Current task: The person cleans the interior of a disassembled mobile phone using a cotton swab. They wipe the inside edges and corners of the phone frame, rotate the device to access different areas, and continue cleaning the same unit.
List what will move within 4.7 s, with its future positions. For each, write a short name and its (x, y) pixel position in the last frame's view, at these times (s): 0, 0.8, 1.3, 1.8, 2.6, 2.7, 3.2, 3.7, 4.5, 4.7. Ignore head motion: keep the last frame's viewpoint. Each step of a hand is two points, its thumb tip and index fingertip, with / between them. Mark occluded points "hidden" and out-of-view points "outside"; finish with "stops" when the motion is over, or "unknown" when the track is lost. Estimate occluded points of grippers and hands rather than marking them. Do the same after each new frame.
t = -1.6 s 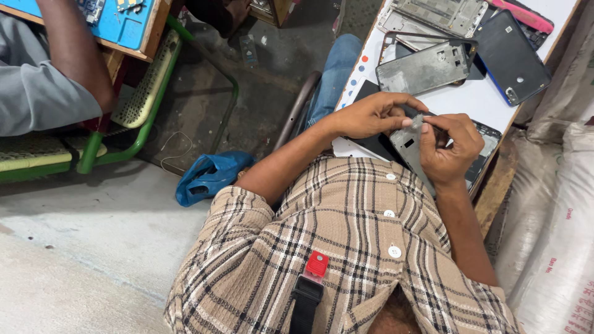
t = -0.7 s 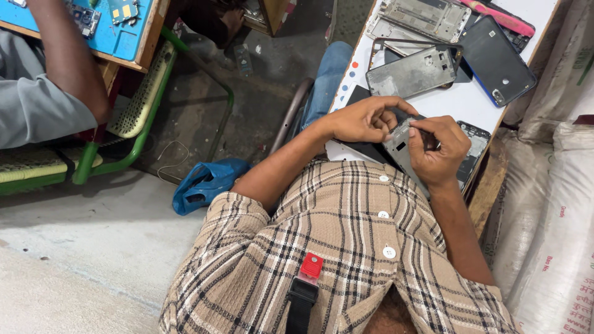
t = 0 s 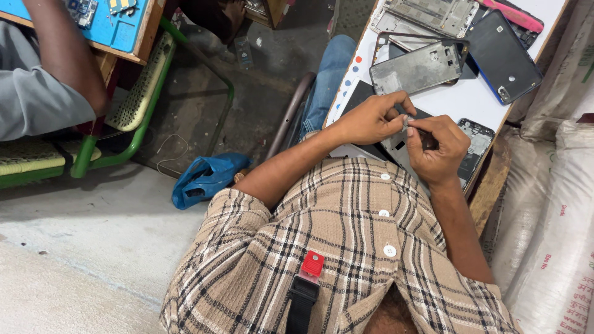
gray metal phone frame with rectangular cutout: (408, 154) (435, 131) (440, 119) (438, 131) (440, 121) (440, 119) (441, 119) (440, 121) (434, 124) (434, 125)
left hand: (405, 121)/(410, 111) (400, 112)/(410, 88) (399, 101)/(414, 88) (407, 81)/(430, 112) (411, 96)/(432, 111) (410, 96)/(433, 110) (407, 92)/(438, 114) (406, 93)/(438, 113) (417, 116)/(442, 111) (417, 118)/(440, 114)
right hand: (410, 126)/(413, 121) (468, 123)/(466, 116) (482, 116)/(482, 113) (484, 117)/(485, 113) (410, 120)/(407, 113) (408, 121)/(408, 115) (406, 123)/(409, 118) (408, 122)/(412, 116) (453, 110)/(461, 106) (453, 112)/(460, 106)

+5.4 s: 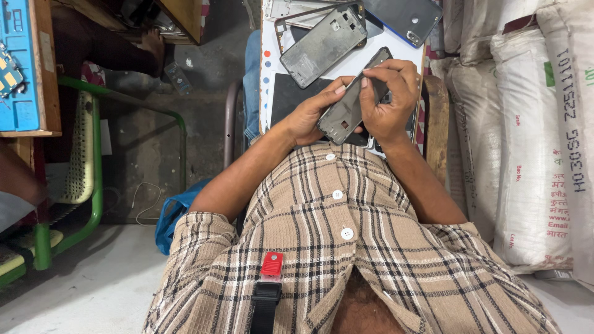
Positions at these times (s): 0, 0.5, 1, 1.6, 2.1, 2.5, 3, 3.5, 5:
right hand: (364, 81)/(368, 75) (363, 81)/(367, 75) (363, 80)/(367, 74) (371, 74)/(375, 70) (376, 69)/(380, 66) stops

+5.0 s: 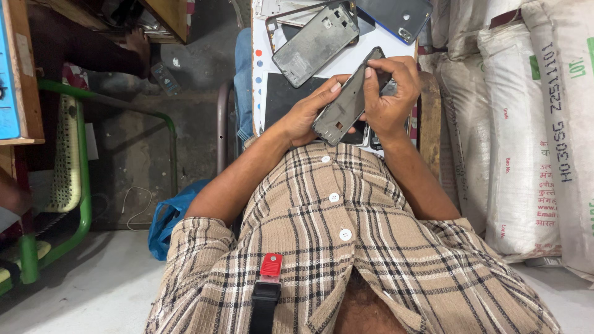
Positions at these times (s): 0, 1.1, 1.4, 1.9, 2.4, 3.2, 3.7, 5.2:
gray metal phone frame with rectangular cutout: (351, 96) (345, 99) (343, 99) (342, 99) (347, 93) (353, 89) (311, 71) (332, 105)
left hand: (336, 84)/(359, 78) (329, 80)/(357, 78) (329, 80)/(358, 82) (327, 81)/(356, 83) (324, 80)/(348, 73) (323, 81)/(347, 98) (316, 95)/(297, 57) (312, 96)/(303, 64)
right hand: (368, 69)/(373, 65) (378, 58)/(385, 59) (376, 59)/(385, 66) (375, 59)/(385, 69) (331, 98)/(335, 94) (314, 126)/(317, 123) (401, 89)/(403, 86) (396, 99)/(415, 81)

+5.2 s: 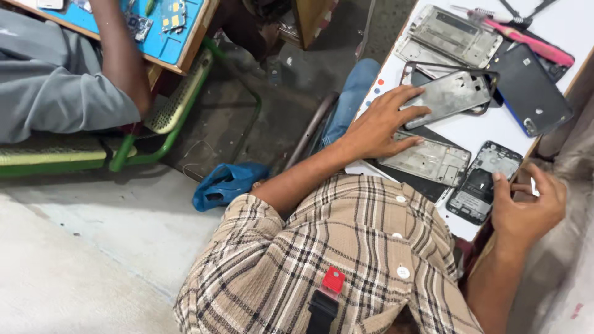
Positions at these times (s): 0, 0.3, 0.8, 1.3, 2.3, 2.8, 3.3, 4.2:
phone chassis with light blue rim: (484, 183) (475, 181) (473, 205) (536, 168) (445, 138) (438, 135) (441, 133) (441, 128)
left hand: (419, 143)/(426, 112) (413, 146)/(418, 116) (413, 147)/(422, 105) (432, 157)/(442, 117) (422, 112)/(459, 133) (412, 102)/(456, 125) (412, 104)/(457, 121) (413, 102)/(452, 118)
right hand: (496, 179)/(525, 171) (477, 170)/(516, 158) (508, 187)/(522, 189) (541, 200)/(555, 207) (418, 166)/(423, 169) (491, 172)/(490, 164) (492, 162)/(499, 145) (489, 158)/(500, 142)

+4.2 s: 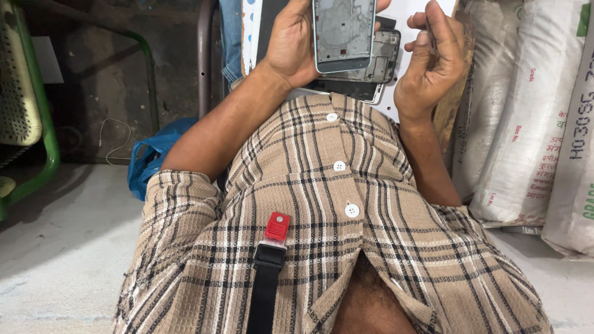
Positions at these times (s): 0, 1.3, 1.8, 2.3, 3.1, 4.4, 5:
phone chassis with light blue rim: (344, 11) (389, 81) (373, 54) stops
left hand: outside (383, 20)/(425, 39) (358, 11)/(405, 34) (362, 12)/(409, 28) (351, 18)/(391, 39) (353, 13)/(392, 31) (360, 13)/(399, 21)
right hand: (423, 31)/(431, 4) (448, 26)/(443, 30) (444, 3)/(447, 17) (423, 6)/(435, 18) (338, 81)/(335, 71) (399, 12)/(409, 9) outside

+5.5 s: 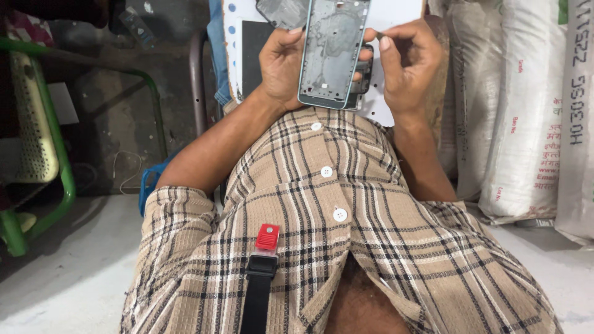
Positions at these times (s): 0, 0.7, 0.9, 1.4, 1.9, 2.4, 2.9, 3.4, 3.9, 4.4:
small thin dark cleaning tool: (379, 36) (378, 35) (379, 35) (381, 32) (384, 29) (387, 25) outside hidden hidden hidden
left hand: (297, 28)/(358, 19) (272, 21)/(347, 19) (271, 13)/(351, 20) (309, 24)/(365, 23) (305, 8)/(371, 15) (277, 3)/outside (286, 10)/(351, 10) (288, 15)/(335, 35) (290, 12)/outside (290, 13)/(346, 26)
right hand: (385, 37)/(387, 37) (383, 33)/(385, 38) (383, 34)/(387, 35) (371, 39)/(377, 35) (377, 37)/(378, 38) (391, 23)/(393, 12) outside (304, 39)/(310, 40) (325, 24)/(331, 28) (322, 45)/(320, 48)

